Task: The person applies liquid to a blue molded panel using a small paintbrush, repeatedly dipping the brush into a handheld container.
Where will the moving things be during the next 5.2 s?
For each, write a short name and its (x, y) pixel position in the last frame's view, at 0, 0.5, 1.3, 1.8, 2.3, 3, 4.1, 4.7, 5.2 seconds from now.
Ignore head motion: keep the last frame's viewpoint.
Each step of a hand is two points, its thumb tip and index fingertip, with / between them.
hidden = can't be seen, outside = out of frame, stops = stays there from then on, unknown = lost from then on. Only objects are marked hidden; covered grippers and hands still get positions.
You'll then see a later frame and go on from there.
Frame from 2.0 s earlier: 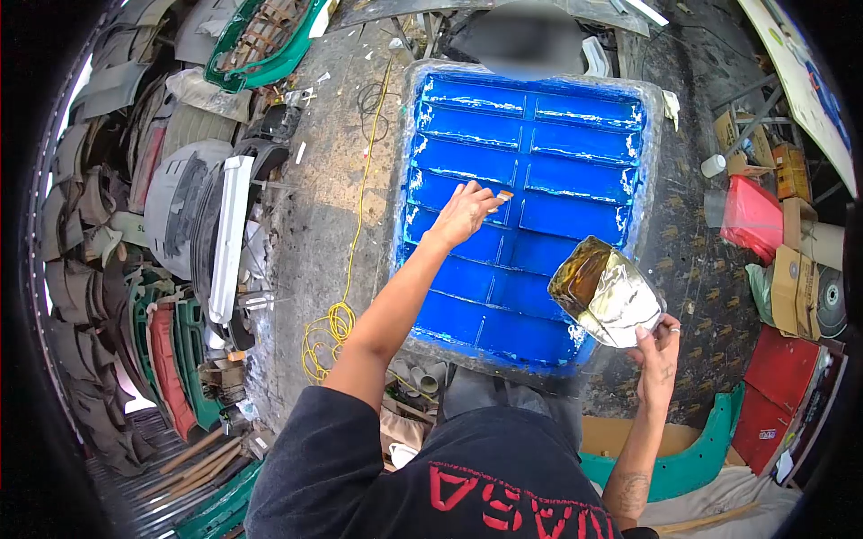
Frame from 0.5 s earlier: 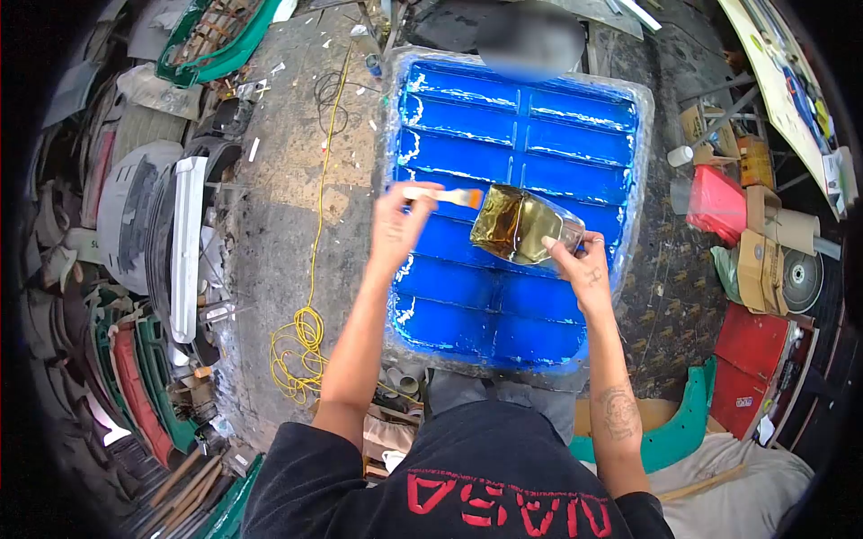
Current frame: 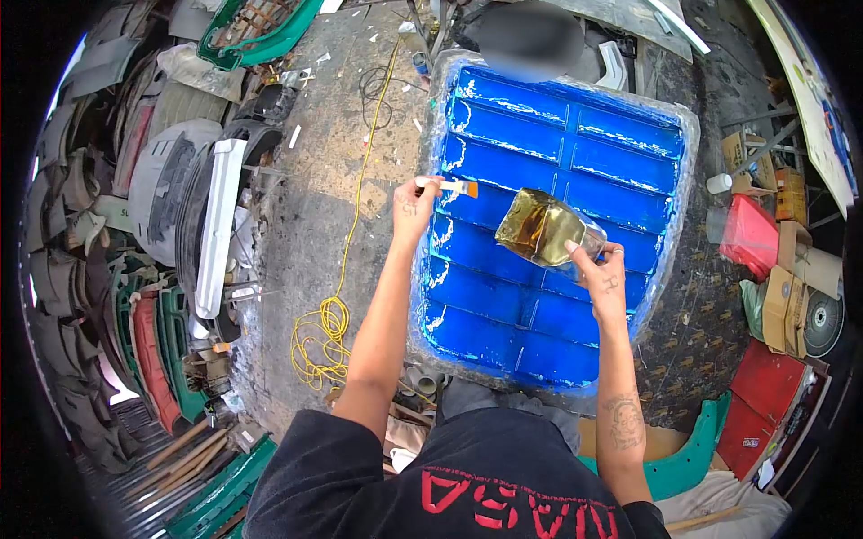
small paintbrush: (450, 186) (499, 204) (412, 181) (448, 192) (462, 201) (516, 205) (420, 186) (425, 189) (528, 219)
shiny open metal can: (549, 232) (642, 262) (653, 317) (654, 329) (657, 334) (666, 340) (666, 337) (657, 359) (670, 370)
left hand: (439, 182)/(445, 183) (506, 219)/(511, 209) (401, 182)/(407, 185) (455, 207)/(456, 196) (478, 213)/(476, 212) (529, 216)/(523, 220) (429, 189)/(429, 183) (426, 188)/(429, 182) (536, 228)/(539, 219)
right hand: (571, 246)/(596, 246) (679, 299)/(680, 296) (684, 359)/(685, 349) (681, 371)/(685, 362) (684, 378)/(688, 368) (691, 382)/(693, 374) (695, 379)/(697, 367) (684, 404)/(686, 391) (697, 409)/(696, 397)

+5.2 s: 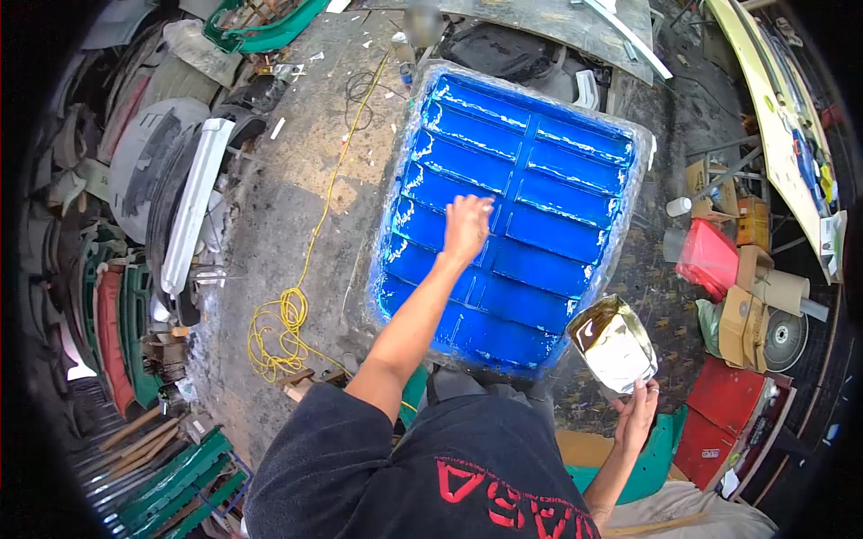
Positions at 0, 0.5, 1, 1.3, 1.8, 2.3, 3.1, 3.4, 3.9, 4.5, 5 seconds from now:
small paintbrush: (481, 202) (467, 215) (415, 220) (488, 251) (478, 294) (414, 249) (453, 257) (403, 237) (417, 249) (463, 244) (459, 246)
shiny open metal can: (614, 345) (622, 336) (593, 322) (581, 321) (514, 303) (473, 273) (593, 336) (629, 346) (644, 332) (633, 331) (629, 328)
left hand: (487, 210)/(491, 204) (475, 218)/(477, 218) (420, 221)/(418, 214) (487, 256)/(489, 251) (475, 292)/(479, 288) (399, 244)/(408, 243) (452, 257)/(455, 259) (407, 243)/(409, 234) (412, 244)/(414, 245) (456, 233)/(456, 237) (454, 234)/(450, 238)
right hand: (643, 381)/(643, 374) (651, 365)/(657, 358) (625, 345)/(633, 334) (609, 342)/(620, 332) (525, 324)/(552, 318) (489, 295)/(518, 292) (617, 375)/(622, 369) (653, 385)/(655, 376) (672, 367)/(674, 357) (662, 366)/(665, 357) (660, 365)/(659, 356)

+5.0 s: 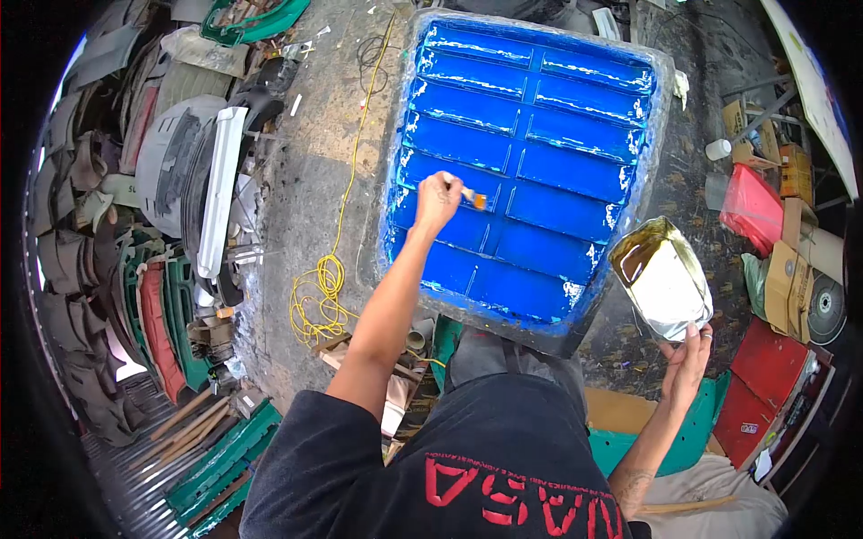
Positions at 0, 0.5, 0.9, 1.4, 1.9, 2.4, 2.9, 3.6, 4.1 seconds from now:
small paintbrush: (465, 191) (496, 186) (495, 202) (468, 182) (446, 187) (457, 189) (393, 155) (413, 161) (431, 165)
shiny open metal can: (661, 279) (661, 282) (664, 285) (662, 282) (576, 230) (499, 198) (542, 204) (630, 254) (653, 262)
left hand: (458, 178)/(456, 184) (493, 203)/(497, 194) (497, 192)/(498, 195) (454, 171)/(455, 176) (445, 186)/(447, 186) (448, 186)/(454, 183) (397, 157)/(399, 151) (418, 177)/(422, 163) (427, 172)/(430, 165)
right hand: (695, 327)/(696, 315) (692, 328)/(698, 315) (695, 332)/(700, 318) (696, 327)/(702, 313) (606, 263)/(627, 254) (506, 213)/(547, 211) (568, 230)/(591, 230) (668, 293)/(674, 287) (689, 301)/(694, 292)

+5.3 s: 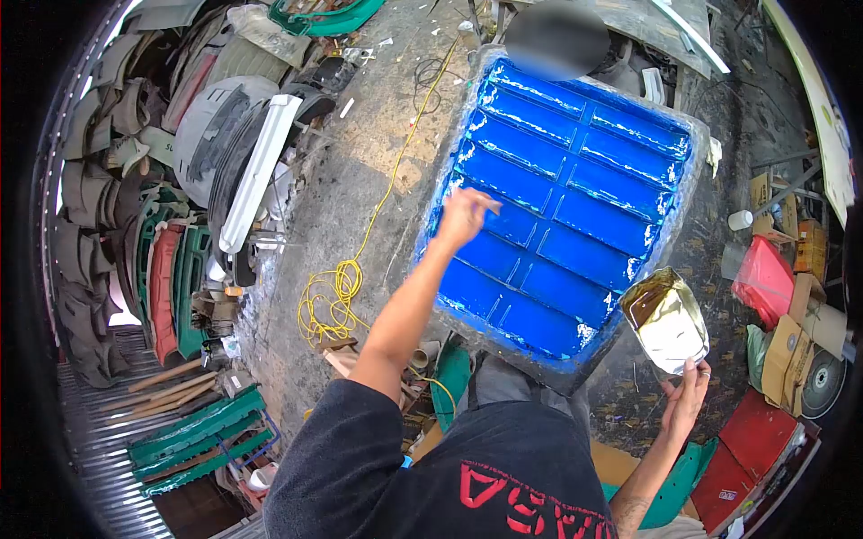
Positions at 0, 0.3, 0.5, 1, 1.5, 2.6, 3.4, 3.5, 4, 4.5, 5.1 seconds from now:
small paintbrush: (484, 202) (438, 174) (441, 176) (423, 175) (423, 196) (441, 205) (439, 195) (440, 191) (477, 203) (527, 234) (458, 185)
shiny open metal can: (665, 321) (658, 324) (652, 319) (636, 313) (622, 305) (610, 299) (622, 311) (625, 315) (617, 298) (563, 252) (595, 273)
left hand: (488, 205)/(497, 209) (435, 170)/(435, 171) (427, 169)/(430, 172) (419, 179)/(423, 172) (416, 201)/(420, 192) (429, 225)/(444, 208) (438, 192)/(441, 194) (445, 196)/(447, 195) (470, 198)/(473, 199) (521, 230)/(527, 228) (464, 194)/(465, 194)
right hand: (693, 363)/(694, 356) (686, 365)/(690, 359) (681, 360)/(685, 355) (665, 359)/(672, 354) (645, 353)/(655, 349) (636, 344)/(649, 340) (649, 358)/(661, 351) (653, 361)/(662, 354) (639, 333)/(656, 323) (574, 269)/(601, 269) (619, 307)/(632, 308)

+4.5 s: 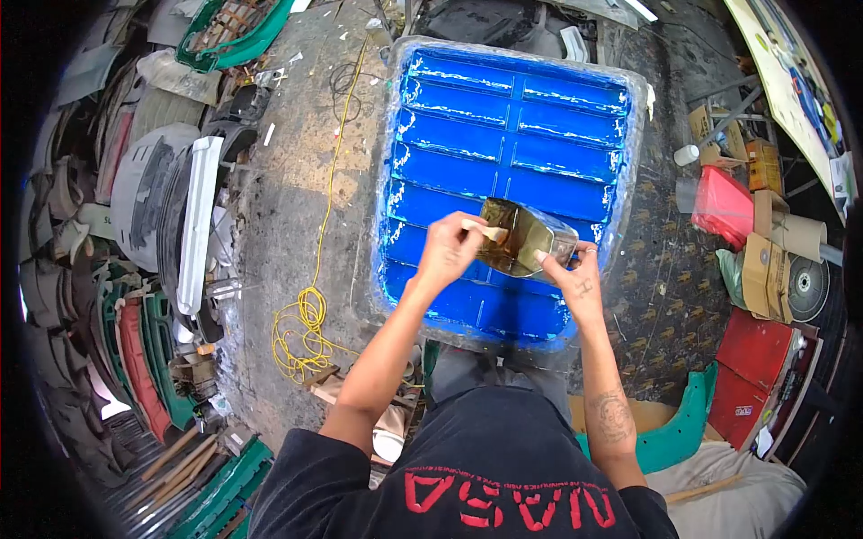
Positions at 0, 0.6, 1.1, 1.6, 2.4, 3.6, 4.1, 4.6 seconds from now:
small paintbrush: (485, 230) (400, 193) (395, 189) (405, 199) (445, 201) (460, 212) (405, 194) (417, 198)
shiny open metal can: (526, 239) (563, 252) (611, 252) (627, 233) (619, 234) (513, 204) (561, 200) (598, 219)
left hand: (478, 227)/(484, 224) (408, 201)/(409, 200) (402, 196)/(404, 194) (404, 197)/(405, 193) (451, 212)/(447, 205) (456, 217)/(458, 209) (412, 205)/(410, 196) (417, 206)/(416, 198)
right hand: (542, 255)/(569, 246) (596, 281)/(609, 277) (647, 279)/(654, 270) (666, 256)/(671, 239) (662, 250)/(663, 237) (535, 208)/(561, 195) (600, 210)/(611, 205) (639, 231)/(646, 228)

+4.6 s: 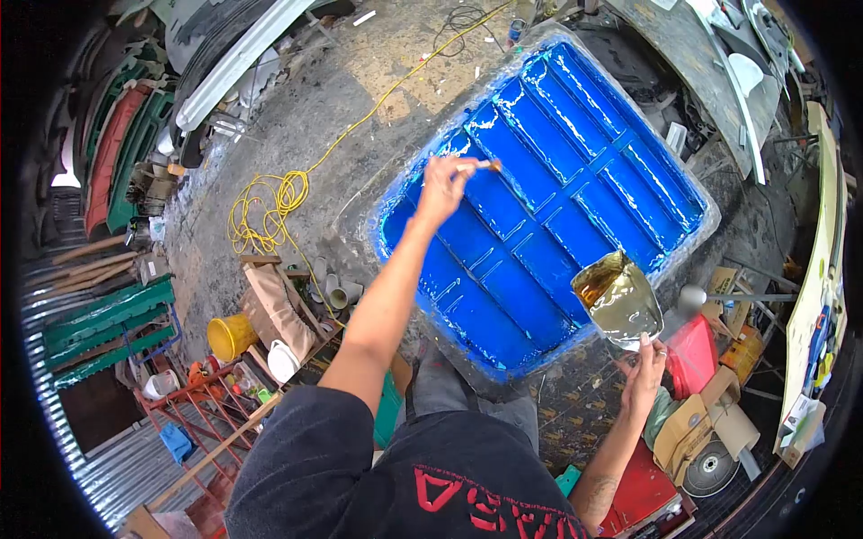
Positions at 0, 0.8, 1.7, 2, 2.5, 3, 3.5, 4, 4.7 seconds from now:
small paintbrush: (477, 164) (470, 148) (469, 126) (466, 115) (453, 160) (453, 147) (526, 236) (565, 287) (603, 258)
shiny open metal can: (618, 300) (634, 339) (601, 397) (595, 400) (600, 415) (623, 417) (649, 408) (645, 393) (626, 403)
left hand: (472, 171)/(476, 164) (467, 150)/(474, 148) (466, 114)/(465, 117) (460, 106)/(458, 112) (455, 164)/(455, 157) (446, 154)/(450, 149) (515, 238)/(522, 236) (556, 289)/(561, 288) (594, 266)/(604, 258)
right hand: (645, 337)/(648, 337) (654, 382)/(657, 378) (607, 448)/(608, 439) (597, 455)/(599, 446) (604, 469)/(602, 460) (632, 464)/(630, 455) (662, 448)/(662, 439) (660, 434)/(662, 424) (633, 449)/(633, 443)

